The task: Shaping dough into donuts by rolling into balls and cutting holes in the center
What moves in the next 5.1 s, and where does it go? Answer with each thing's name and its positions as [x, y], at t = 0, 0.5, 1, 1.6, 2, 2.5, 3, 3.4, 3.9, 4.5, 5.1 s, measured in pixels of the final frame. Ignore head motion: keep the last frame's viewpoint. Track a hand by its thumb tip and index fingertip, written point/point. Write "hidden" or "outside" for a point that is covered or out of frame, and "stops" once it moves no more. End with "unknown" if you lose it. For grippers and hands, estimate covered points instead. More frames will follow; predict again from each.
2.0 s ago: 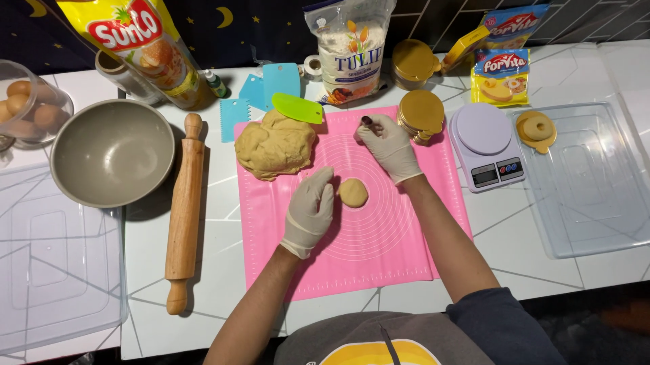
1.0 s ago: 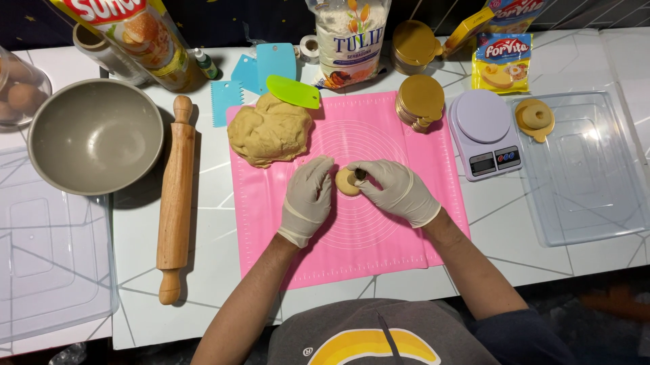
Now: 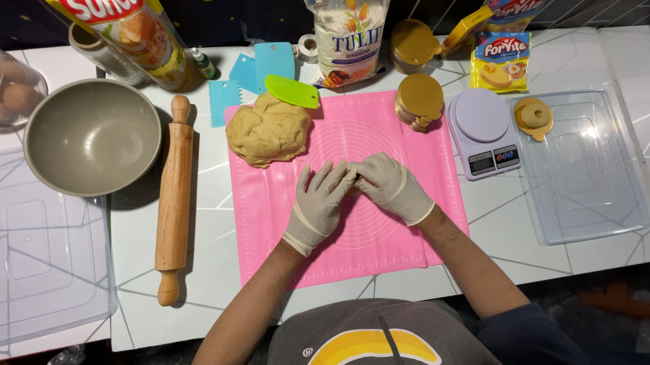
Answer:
small metal tube cutter: [356, 177] [356, 176] [351, 179] [351, 175] [351, 176] [351, 178] [351, 181] [352, 179] [365, 128] [337, 134] [341, 171]
left hand: [337, 193]/[356, 171] [347, 192]/[346, 163] [356, 199]/[343, 159] [356, 197]/[342, 160] [355, 198]/[343, 160] [357, 199]/[343, 160] [356, 198]/[343, 160] [356, 198]/[345, 160] [358, 197]/[337, 156] [320, 165]/[308, 144] [328, 174]/[324, 163]
right hand: [351, 180]/[346, 170] [353, 185]/[352, 168] [359, 176]/[367, 178] [355, 181]/[369, 178] [342, 176]/[364, 179] [354, 179]/[359, 177] [355, 180]/[360, 178] [352, 186]/[346, 176] [358, 137]/[356, 125] [341, 149]/[335, 125] [332, 186]/[341, 171]

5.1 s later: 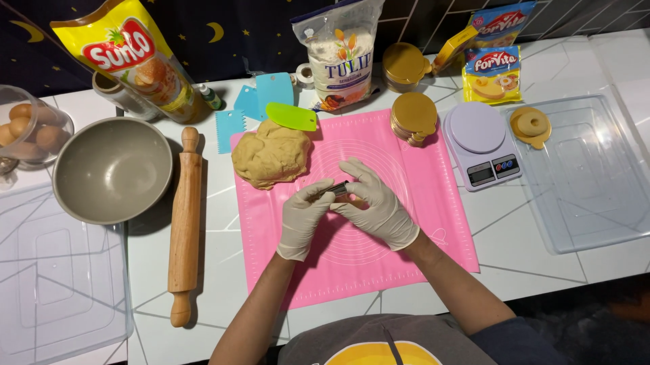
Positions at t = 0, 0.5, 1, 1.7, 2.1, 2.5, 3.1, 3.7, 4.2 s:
small metal tube cutter: [338, 190] [342, 208] [351, 187] [331, 203] [354, 140] [349, 134] stops
tiny dough plug: hidden [324, 212] [311, 200] hidden hidden hidden hidden [274, 151] [274, 151]
left hand: [327, 193]/[324, 183] [350, 212]/[345, 193] [333, 194]/[334, 183] [340, 207]/[326, 214] [304, 191]/[309, 173] [276, 160]/[275, 143] [287, 149]/[281, 126] [325, 202]/[325, 183] [344, 201]/[343, 191]
right hand: [329, 204]/[336, 190] [332, 224]/[327, 213] [361, 184]/[353, 187] [351, 195]/[346, 183] [345, 154]/[350, 142] [346, 147]/[351, 133] [375, 185]/[369, 176] [350, 198]/[346, 185] [353, 203]/[348, 194]

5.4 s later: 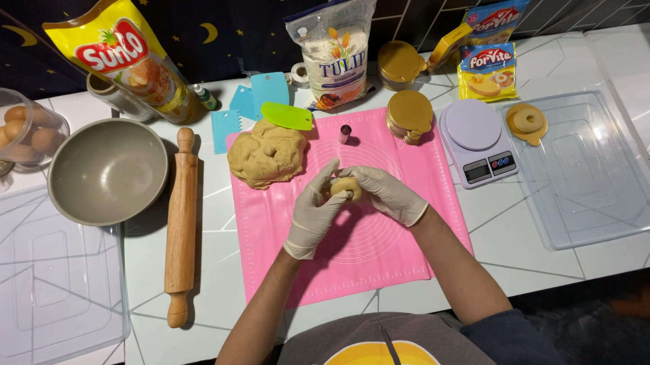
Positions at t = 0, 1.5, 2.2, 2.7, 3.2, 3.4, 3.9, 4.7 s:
small round donut dough: [345, 190] [342, 198] [342, 196] [339, 186] [342, 192] [342, 195] [329, 188] [319, 185]
round gold cardboard base: [409, 111] [409, 111] [409, 111] [409, 111] [409, 111] [409, 111] [406, 105] [372, 156]
left hand: [351, 191]/[333, 158] [326, 182]/[334, 194] [332, 176]/[339, 193] [325, 178]/[337, 180] [330, 180]/[341, 184] [337, 182]/[343, 189] [323, 181]/[328, 181] [318, 179]/[320, 173]
right hand: [352, 171]/[339, 171] [339, 198]/[332, 180] [342, 192]/[338, 177] [339, 187]/[336, 165] [341, 191]/[336, 172] [342, 191]/[336, 173] [382, 125]/[415, 103] [364, 183]/[383, 136]

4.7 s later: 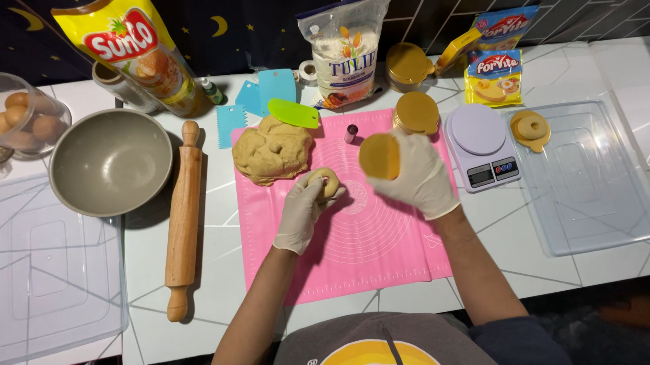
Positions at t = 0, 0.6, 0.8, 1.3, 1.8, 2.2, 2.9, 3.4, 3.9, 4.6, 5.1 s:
small round donut dough: [324, 184] [355, 189] stops
round gold cardboard base: [380, 157] [361, 195] [359, 194] [353, 191] stops
left hand: [323, 178]/[326, 172] [359, 184]/[358, 170] [350, 189]/[348, 171] [354, 199]/[345, 174] [356, 206]/[346, 170] [355, 206]/[345, 170] [351, 207]/[340, 174] [355, 205]/[340, 170] [353, 206]/[335, 170] [353, 207]/[344, 175] [353, 204]/[350, 181]
right hand: [370, 183]/[391, 137] [353, 208]/[361, 180] [355, 206]/[362, 181] [363, 191]/[366, 177] [364, 193]/[356, 176] [361, 194]/[357, 169] [354, 196]/[349, 171] [375, 187]/[363, 169] [363, 196]/[349, 182] [365, 199]/[355, 184] [351, 203]/[351, 187]

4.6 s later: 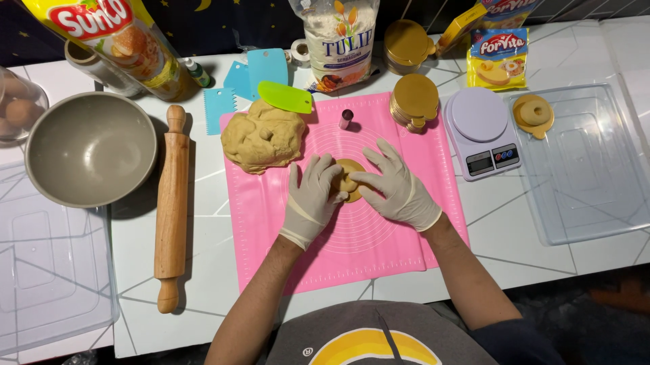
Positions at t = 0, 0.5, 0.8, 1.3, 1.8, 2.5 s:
right hand: [361, 188]/[351, 173] [346, 193]/[347, 176] [335, 195]/[345, 177] [344, 197]/[347, 175] [344, 195]/[348, 176] [338, 195]/[346, 177]

